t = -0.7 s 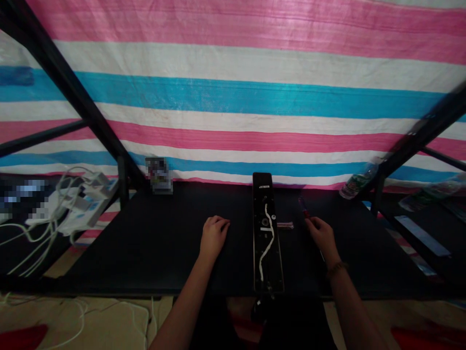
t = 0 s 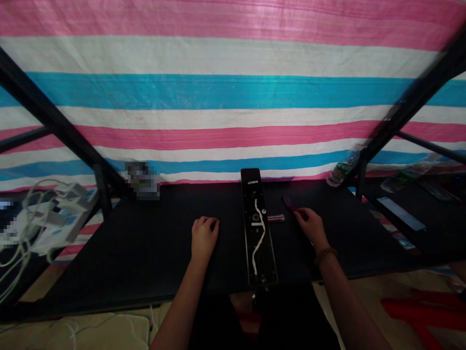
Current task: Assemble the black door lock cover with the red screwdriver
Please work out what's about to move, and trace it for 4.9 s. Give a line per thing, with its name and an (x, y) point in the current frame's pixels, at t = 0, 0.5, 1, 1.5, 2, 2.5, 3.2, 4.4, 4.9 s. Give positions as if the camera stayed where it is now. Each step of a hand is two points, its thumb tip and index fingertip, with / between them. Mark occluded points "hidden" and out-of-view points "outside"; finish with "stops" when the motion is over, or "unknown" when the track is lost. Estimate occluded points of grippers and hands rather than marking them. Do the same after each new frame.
black lock cover plate: (258, 231) (258, 231) (258, 231) (258, 231) (258, 231) (258, 231) (258, 231) (262, 207) (279, 217)
right hand: (295, 213)/(296, 213) (298, 213)/(298, 213) (299, 213)/(297, 212) (300, 213)/(298, 212) (300, 213)/(297, 212) (300, 213)/(297, 212) (299, 213)/(297, 212) (260, 192)/(255, 195) unknown

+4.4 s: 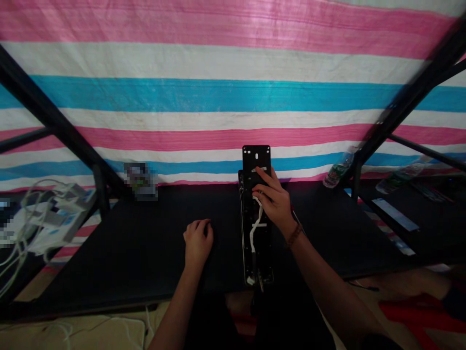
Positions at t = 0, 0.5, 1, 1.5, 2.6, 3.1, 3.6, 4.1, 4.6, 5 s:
red screwdriver with clear handle: (295, 211) (295, 211) (292, 204) (290, 199) (302, 206) stops
black lock cover plate: (258, 206) (273, 215) (285, 222) (294, 227) stops

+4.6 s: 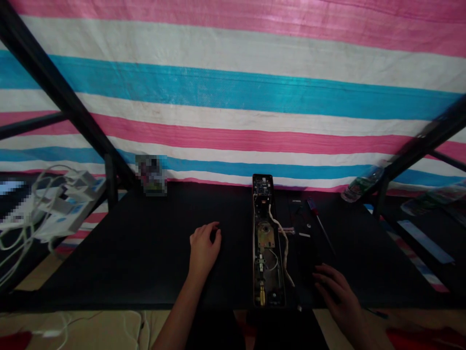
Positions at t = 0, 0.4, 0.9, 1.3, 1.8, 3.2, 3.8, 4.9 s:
white sleeved cable: (286, 241) (286, 241) (286, 241) (286, 241) (297, 248) (296, 245) (246, 265) (218, 248)
left hand: (218, 231)/(219, 224) (218, 230)/(218, 224) (218, 229)/(218, 223) (217, 228)/(218, 224) (218, 228)/(219, 225) (216, 228)/(218, 224) (230, 238)/(243, 226) (267, 257)/(257, 235)
right hand: (317, 283)/(312, 274) (318, 282)/(315, 279) (321, 274)/(322, 275) (277, 217)/(280, 204) (270, 200)/(267, 196) (273, 186)/(266, 185) (252, 156)/(252, 157) (254, 194)/(251, 195)

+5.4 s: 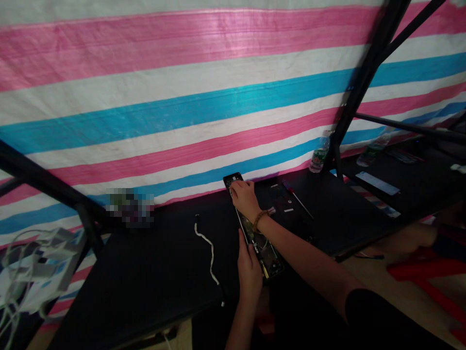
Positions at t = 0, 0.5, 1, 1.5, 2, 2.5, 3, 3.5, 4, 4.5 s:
thin white wire: (240, 220) (239, 217) (238, 214) (233, 213) (220, 223) (231, 211) (238, 216) stops
right hand: (232, 190)/(229, 192) (209, 207)/(203, 206) (238, 212)/(236, 210) (233, 216)/(232, 218) (224, 226)/(222, 228) (233, 217)/(224, 213) (242, 213)/(237, 209) (239, 209)/(237, 210) (229, 206)/(227, 208) (252, 218)/(247, 213)

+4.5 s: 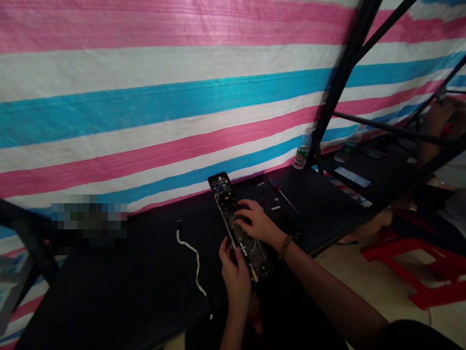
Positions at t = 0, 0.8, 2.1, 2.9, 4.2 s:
small square metal plate: (238, 225) (264, 227) hidden hidden hidden
small metal ring spring: hidden (236, 219) (226, 251) stops
left hand: (237, 248)/(228, 239) (237, 223)/(233, 216) (209, 265)/(208, 259) (177, 256)/(178, 253) (177, 265)/(171, 287)
right hand: (240, 220)/(235, 216) (263, 223)/(259, 217) (261, 228)/(256, 226) (260, 230)/(256, 224) (261, 231)/(255, 230)

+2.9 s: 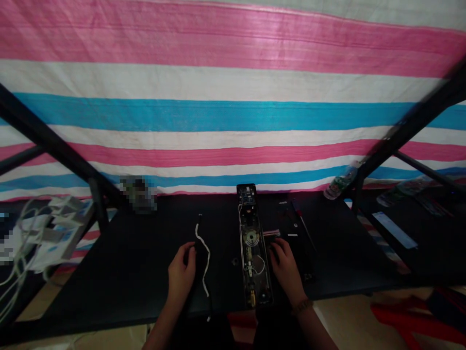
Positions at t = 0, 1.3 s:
left hand: (194, 250)/(195, 245) (192, 258)/(184, 275)

